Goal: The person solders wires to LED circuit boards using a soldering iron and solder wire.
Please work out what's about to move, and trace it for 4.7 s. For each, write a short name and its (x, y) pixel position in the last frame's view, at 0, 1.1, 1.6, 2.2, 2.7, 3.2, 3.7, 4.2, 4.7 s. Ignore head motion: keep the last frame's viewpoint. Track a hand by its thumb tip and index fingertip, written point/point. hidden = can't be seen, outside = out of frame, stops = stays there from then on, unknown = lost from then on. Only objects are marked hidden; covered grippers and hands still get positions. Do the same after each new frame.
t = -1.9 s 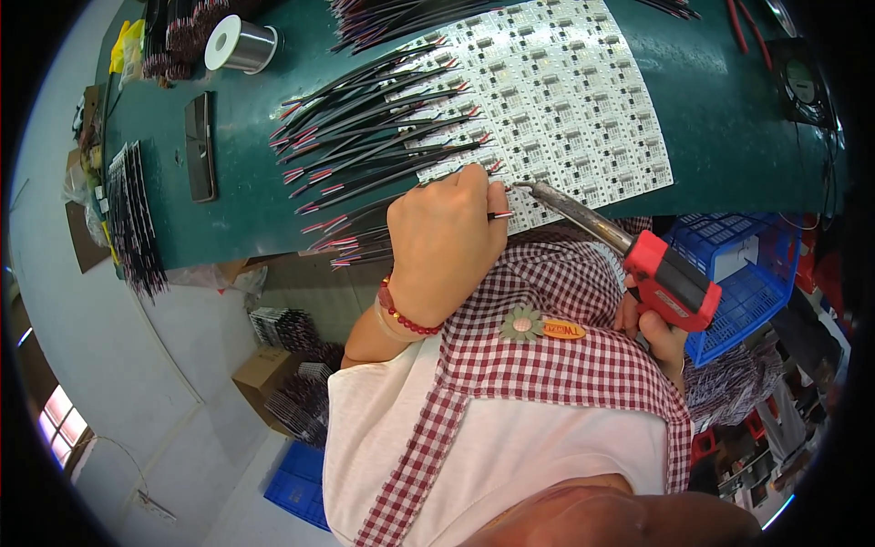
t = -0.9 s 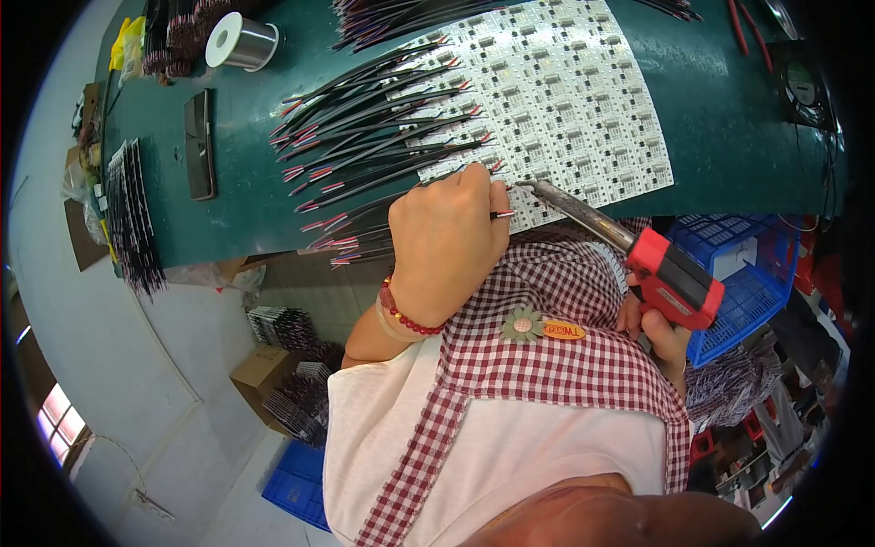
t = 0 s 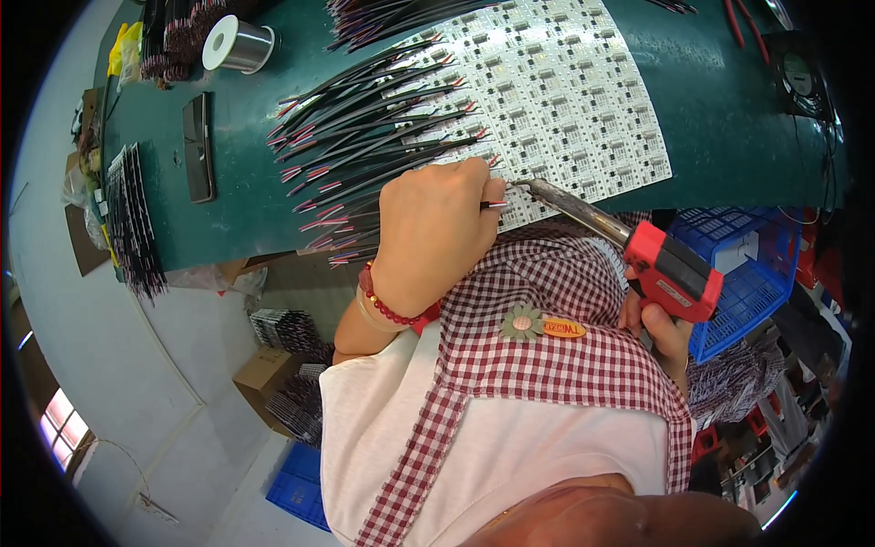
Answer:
black wire with red and white tips: (488, 205) (497, 200) (500, 199) stops
right hand: (645, 313)/(632, 263) (641, 320)/(631, 275) (659, 313)/(639, 273) (644, 324)/(636, 281) stops

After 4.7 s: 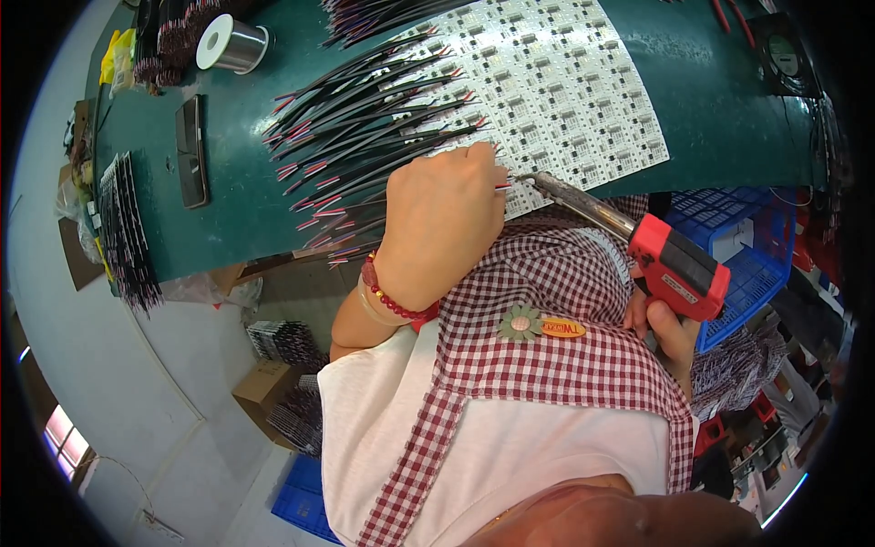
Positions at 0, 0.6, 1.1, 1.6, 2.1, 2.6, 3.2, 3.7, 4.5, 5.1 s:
red and black soldering gun: (663, 260) (666, 262) (667, 259) (672, 250) (684, 250) (670, 252) (791, 263) hidden hidden hidden
left hand: (501, 172)/(476, 184) (507, 175)/(475, 187) (502, 177)/(477, 183) (504, 176)/(476, 184) (505, 176)/(475, 186) (505, 174)/(478, 182) (485, 168)/(454, 178) (472, 171)/(447, 182) (457, 183)/(430, 185) (431, 175)/(423, 170)
right hand: (651, 307)/(637, 267) (653, 308)/(638, 266) (654, 305)/(639, 271) (666, 295)/(641, 262) (678, 296)/(654, 263) (659, 295)/(641, 261) (779, 298)/(755, 256) unknown

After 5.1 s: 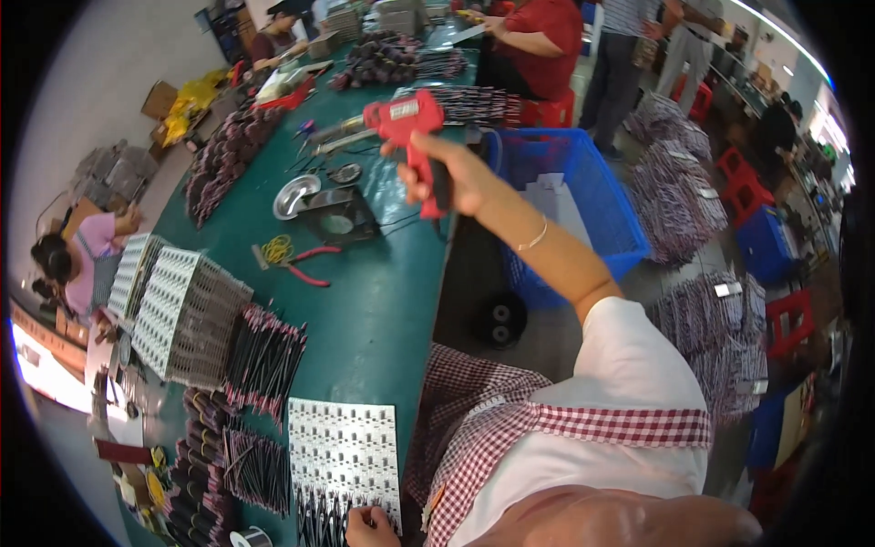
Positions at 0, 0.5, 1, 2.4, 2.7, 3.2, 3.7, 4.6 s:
red and black soldering gun: (401, 118) (465, 295) (445, 383) (455, 414) (459, 415) (464, 411) (459, 417) (385, 129)
right hand: (414, 135)/(384, 156) (473, 328)/(451, 329) (463, 402)/(446, 404) (477, 438)/(463, 429) (481, 437)/(465, 430) (487, 436)/(470, 429) (478, 438)/(464, 431) (384, 135)/(391, 147)

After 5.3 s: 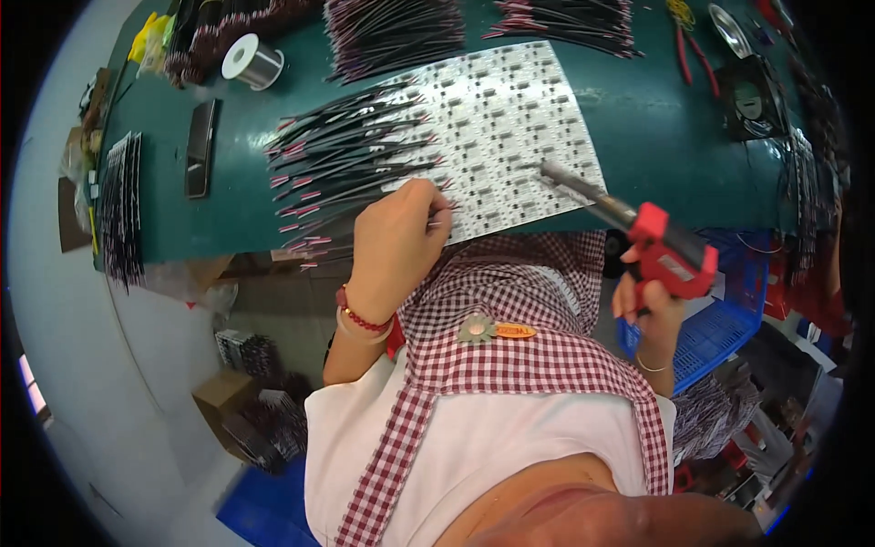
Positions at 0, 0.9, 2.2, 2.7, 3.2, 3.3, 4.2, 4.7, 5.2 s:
red and black soldering gun: (663, 248) (596, 262) (765, 266) (831, 249) (831, 177) (833, 178) (793, 154) (802, 183) (818, 179)
black wire with red and white tips: (433, 224) (445, 224) (423, 217) hidden hidden hidden outside hidden hidden
left hand: (441, 212)/(434, 207) (444, 211)/(438, 207) (429, 225)/(417, 209) (233, 230)/(228, 213) (320, 120)/(336, 115) (354, 93)/(354, 97) (336, 21)/(337, 17) (336, 9)/(335, 4) (329, 2)/outside
right hand: (664, 283)/(639, 245) (587, 305)/(579, 277) (752, 291)/(728, 253) (808, 254)/(798, 231) (789, 155)/(782, 160) (791, 155)/(782, 158) (771, 151)/(754, 139) (761, 153)/(749, 173) (795, 143)/(790, 147)

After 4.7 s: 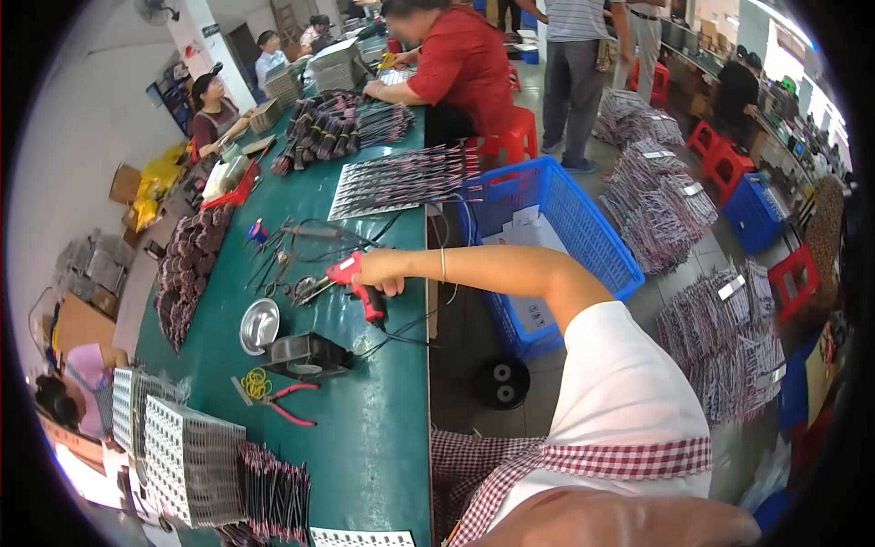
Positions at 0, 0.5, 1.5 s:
red and black soldering gun: (349, 271) (318, 310) (318, 310)
right hand: (353, 280)/(378, 289) (321, 256)/(329, 254) (285, 296)/(272, 291)

